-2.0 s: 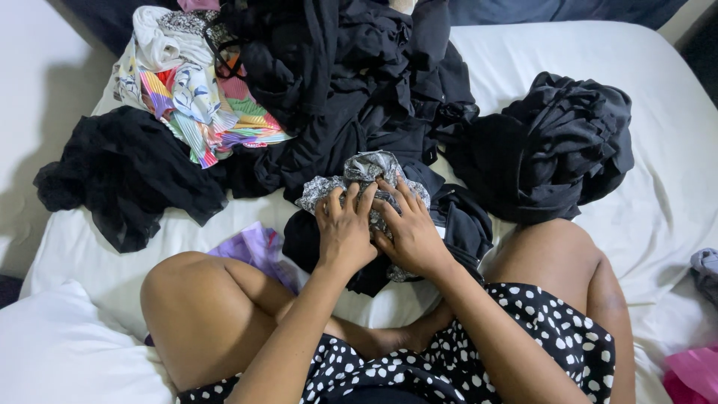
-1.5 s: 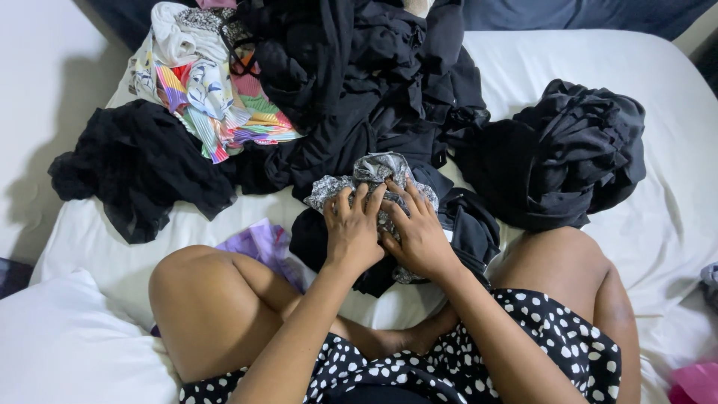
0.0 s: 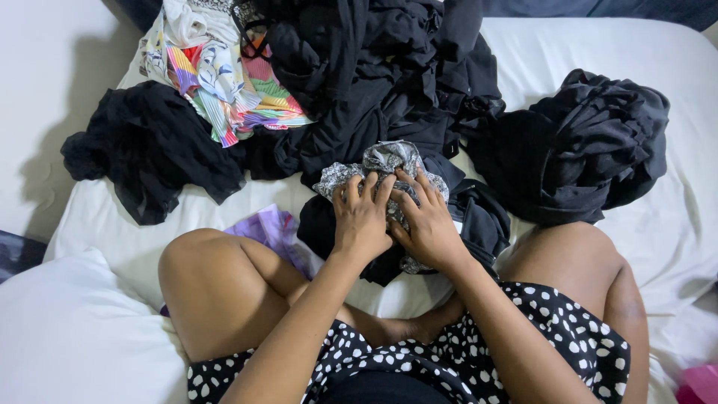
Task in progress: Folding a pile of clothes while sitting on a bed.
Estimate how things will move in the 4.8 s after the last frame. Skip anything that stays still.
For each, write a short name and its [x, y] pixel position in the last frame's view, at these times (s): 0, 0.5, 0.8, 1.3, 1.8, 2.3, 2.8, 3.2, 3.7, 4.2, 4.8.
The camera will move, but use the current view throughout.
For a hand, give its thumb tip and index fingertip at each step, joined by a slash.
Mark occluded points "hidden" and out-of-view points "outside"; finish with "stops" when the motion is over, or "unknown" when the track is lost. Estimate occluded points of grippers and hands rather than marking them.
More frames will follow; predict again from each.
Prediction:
black-and-white patterned garment: [385, 189] [384, 188] [381, 194] [380, 202] [381, 202] [387, 206] [388, 209] [389, 209] [386, 211] [389, 207] [396, 211]
left hand: [387, 228]/[391, 175] [373, 219]/[384, 180] [377, 224]/[398, 165] [384, 243]/[387, 166] [383, 242]/[384, 168] [357, 220]/[362, 195] [371, 169]/[353, 146] [355, 159]/[352, 155] [357, 143]/[350, 161] [347, 138]/[347, 151] [373, 172]/[370, 162]
right hand: [392, 224]/[392, 188] [394, 227]/[392, 191] [397, 233]/[387, 203] [400, 241]/[383, 214] [400, 244]/[379, 215] [429, 182]/[435, 167] [423, 172]/[423, 167] [434, 165]/[440, 159] [411, 169]/[418, 161] [432, 157]/[432, 153] [450, 143]/[446, 144]

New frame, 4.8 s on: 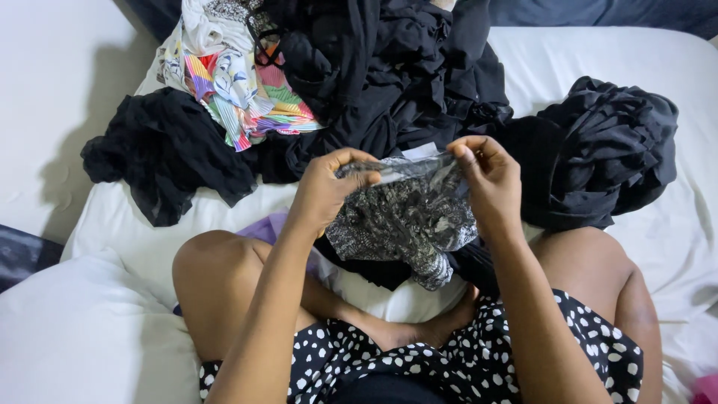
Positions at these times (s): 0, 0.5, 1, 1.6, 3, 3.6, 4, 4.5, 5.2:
black-and-white patterned garment: [404, 214] [406, 215] [402, 217] [400, 222] [396, 225] [390, 224] [394, 225] [390, 226] [384, 229]
left hand: [381, 176]/[379, 167] [358, 154]/[354, 166] [367, 146]/[370, 146] [412, 168]/[401, 168] [397, 178]/[389, 174] [355, 153]/[358, 163] [399, 174]/[387, 162] [395, 171]/[386, 167] [413, 185]/[401, 158]
right hand: [457, 147]/[453, 148] [446, 157]/[449, 143] [416, 159]/[416, 156] [402, 166]/[405, 164] [396, 179]/[398, 176] [415, 181]/[418, 175] [412, 177]/[416, 169] [408, 178]/[412, 166] [407, 177]/[413, 162]

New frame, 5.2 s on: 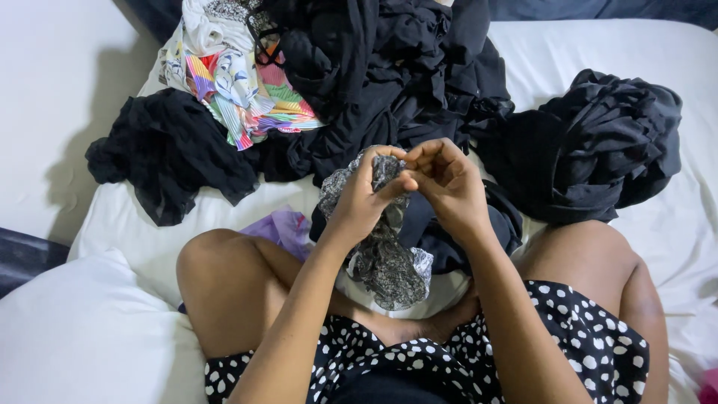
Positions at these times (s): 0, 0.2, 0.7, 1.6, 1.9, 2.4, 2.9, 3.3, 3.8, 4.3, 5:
black-and-white patterned garment: [384, 227] [382, 227] [380, 225] [378, 233] [376, 232] [379, 235] [379, 224] [388, 222] [389, 228] [397, 238] [399, 234]
left hand: [412, 182]/[400, 156] [410, 181]/[397, 168] [377, 158]/[385, 161] [407, 185]/[382, 176] [409, 188]/[368, 175] [391, 183]/[378, 174] [362, 164]/[359, 167] [359, 152]/[362, 152] [357, 151]/[377, 162] [366, 159]/[386, 156] [360, 165]/[383, 164]
right hand: [406, 174]/[413, 159] [405, 172]/[409, 159] [397, 179]/[400, 149] [402, 184]/[395, 166] [403, 172]/[408, 165] [397, 179]/[391, 175] [403, 171]/[408, 150] [410, 165]/[403, 141] [408, 169]/[399, 164] [408, 179]/[396, 177] [412, 171]/[404, 166]

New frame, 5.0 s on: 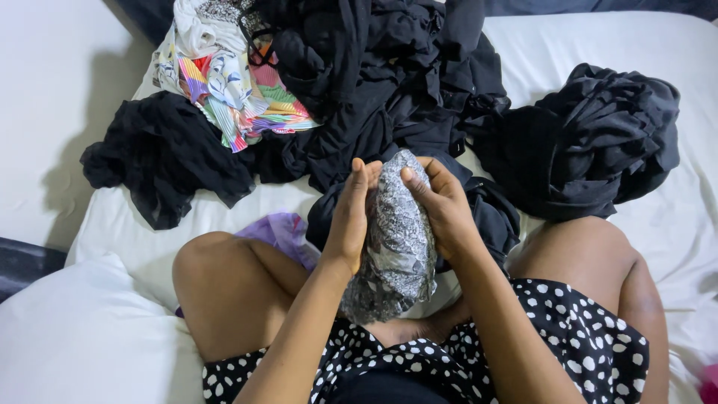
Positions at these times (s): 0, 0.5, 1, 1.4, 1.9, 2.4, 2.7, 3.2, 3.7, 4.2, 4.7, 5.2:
black-and-white patterned garment: [396, 236] [409, 200] [412, 150] [385, 184] [386, 190] [384, 189] [385, 191] [388, 186] [391, 188] [385, 197] [376, 204] [380, 198]
left hand: [354, 167]/[379, 164] [431, 207]/[403, 162] [405, 158]/[395, 101] [386, 210]/[380, 178] [385, 211]/[375, 183] [372, 202]/[371, 185] [371, 193]/[368, 184] [376, 207]/[378, 180] [386, 229]/[387, 188] [392, 221]/[375, 198] [385, 215]/[367, 205] [373, 230]/[375, 182]
right hand: [408, 171]/[400, 166] [429, 131]/[419, 124] [411, 150]/[426, 102] [389, 205]/[397, 181] [383, 205]/[401, 185] [383, 220]/[380, 198] [390, 241]/[379, 194] [393, 232]/[389, 189] [395, 230]/[398, 189] [395, 238]/[394, 182] [387, 237]/[383, 191] [392, 223]/[393, 189]

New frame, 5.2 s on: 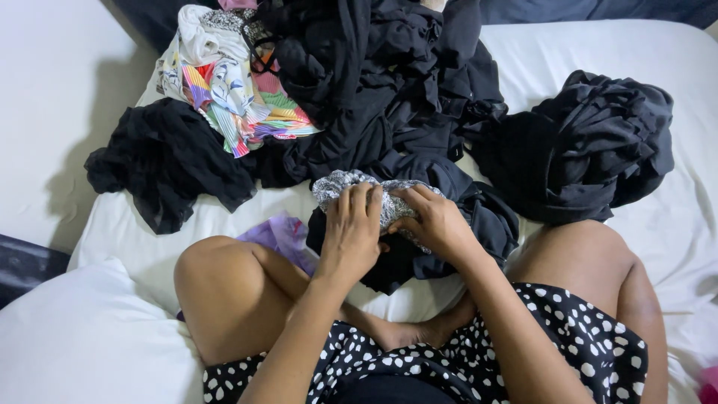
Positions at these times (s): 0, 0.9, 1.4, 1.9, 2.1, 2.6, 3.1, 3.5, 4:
black-and-white patterned garment: [381, 202] [379, 210] [384, 211] [392, 211] [400, 207] [418, 198] [412, 203] [419, 199] [418, 199]
left hand: [375, 233]/[377, 186] [393, 227]/[366, 198] [394, 210]/[352, 194] [406, 208]/[360, 189] [411, 200]/[371, 191] [423, 190]/[387, 183] [411, 201]/[384, 185] [427, 202]/[421, 160] [420, 205]/[418, 169]
right hand: [393, 226]/[394, 193] [396, 211]/[405, 180] [398, 206]/[404, 185] [405, 198]/[409, 179] [417, 187]/[421, 169] [442, 173]/[444, 162] [427, 178]/[422, 169] [422, 184]/[424, 163] [422, 194]/[432, 164]

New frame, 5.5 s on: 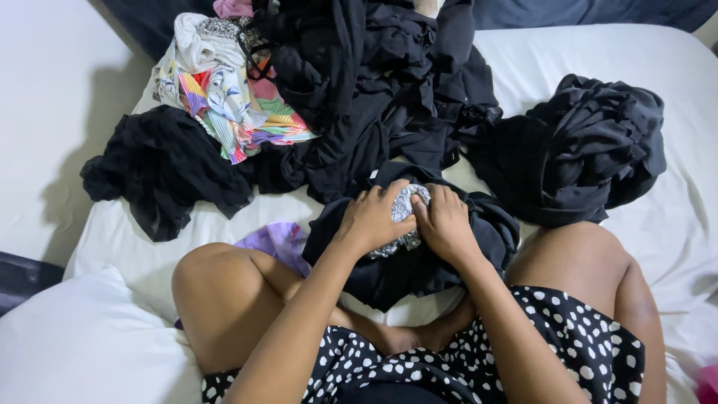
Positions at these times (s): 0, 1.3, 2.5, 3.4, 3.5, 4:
left hand: [414, 223]/[403, 180] [400, 212]/[384, 178] [403, 219]/[390, 179] [417, 219]/[394, 135] [413, 207]/[391, 124] [379, 143]/[364, 77]
right hand: [415, 200]/[425, 188] [402, 206]/[404, 176] [403, 206]/[408, 175] [399, 166]/[407, 128] [396, 156]/[405, 117] [368, 108]/[372, 68]

